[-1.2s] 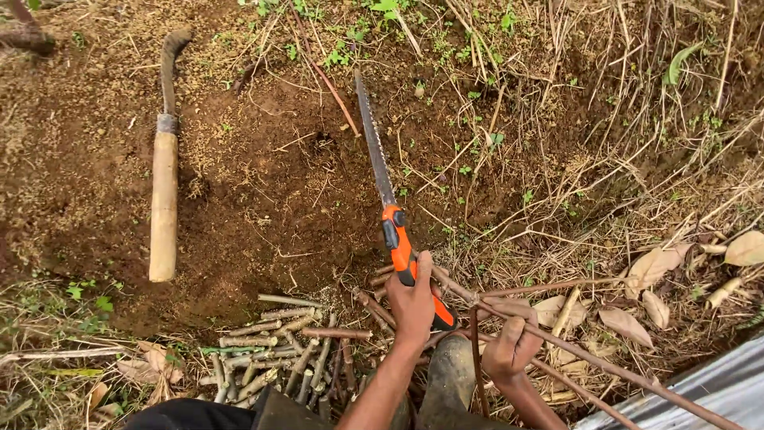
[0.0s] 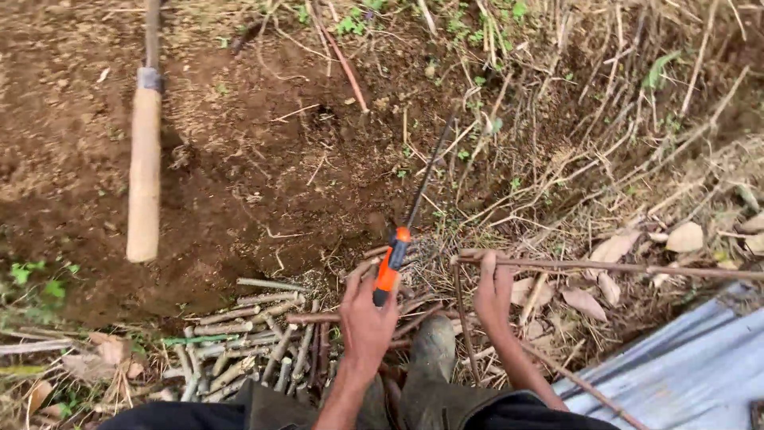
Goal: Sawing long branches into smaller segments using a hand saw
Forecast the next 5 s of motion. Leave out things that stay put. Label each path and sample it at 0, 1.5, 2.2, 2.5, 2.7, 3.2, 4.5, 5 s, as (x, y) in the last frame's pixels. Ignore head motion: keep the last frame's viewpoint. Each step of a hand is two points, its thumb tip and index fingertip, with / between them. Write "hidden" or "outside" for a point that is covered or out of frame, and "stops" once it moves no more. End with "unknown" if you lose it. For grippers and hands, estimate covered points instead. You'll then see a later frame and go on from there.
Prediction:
orange and black hand saw: (401, 236) (371, 240) (342, 287) (389, 317) (387, 318) (372, 297) (384, 339) (382, 342)
long forked branch: (573, 265) (486, 298) (532, 361) (495, 365) (476, 363) (547, 359) (528, 304) (533, 312)
left hand: (398, 287)/(380, 269) (370, 289)/(366, 297) (346, 331)/(341, 339) (377, 360)/(368, 359) (376, 361)/(365, 352) (368, 342)/(355, 353) (369, 379)/(362, 371) (369, 383)/(359, 367)
right hand: (492, 254)/(470, 258) (503, 255)/(489, 290) (465, 301)/(459, 295) (450, 295)/(451, 329) (439, 294)/(430, 324) (430, 269)/(434, 286) (419, 259)/(432, 277) (418, 263)/(430, 280)

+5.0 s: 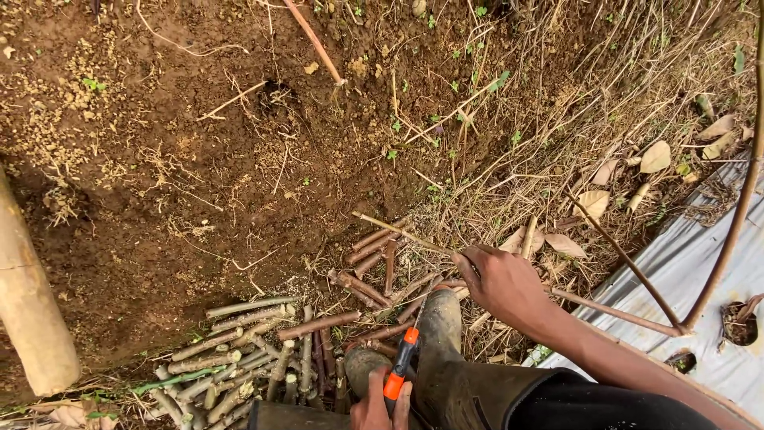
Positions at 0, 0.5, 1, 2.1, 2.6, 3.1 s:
orange and black hand saw: (412, 334) (416, 305) (396, 346) (436, 247) (430, 247) (412, 251)
long forked branch: (609, 311) (615, 319) (609, 326) (635, 330) stops
left hand: (407, 383)/(391, 365) (412, 354)/(401, 350) (391, 398)/(379, 402) (416, 293)/(411, 278) (424, 299)/(410, 286) (409, 309)/(399, 304)
right hand: (456, 258)/(470, 274) (460, 255)/(470, 259) (460, 257)/(467, 269) (455, 294)/(478, 309) (454, 283)/(485, 302) (449, 304)/(467, 309)

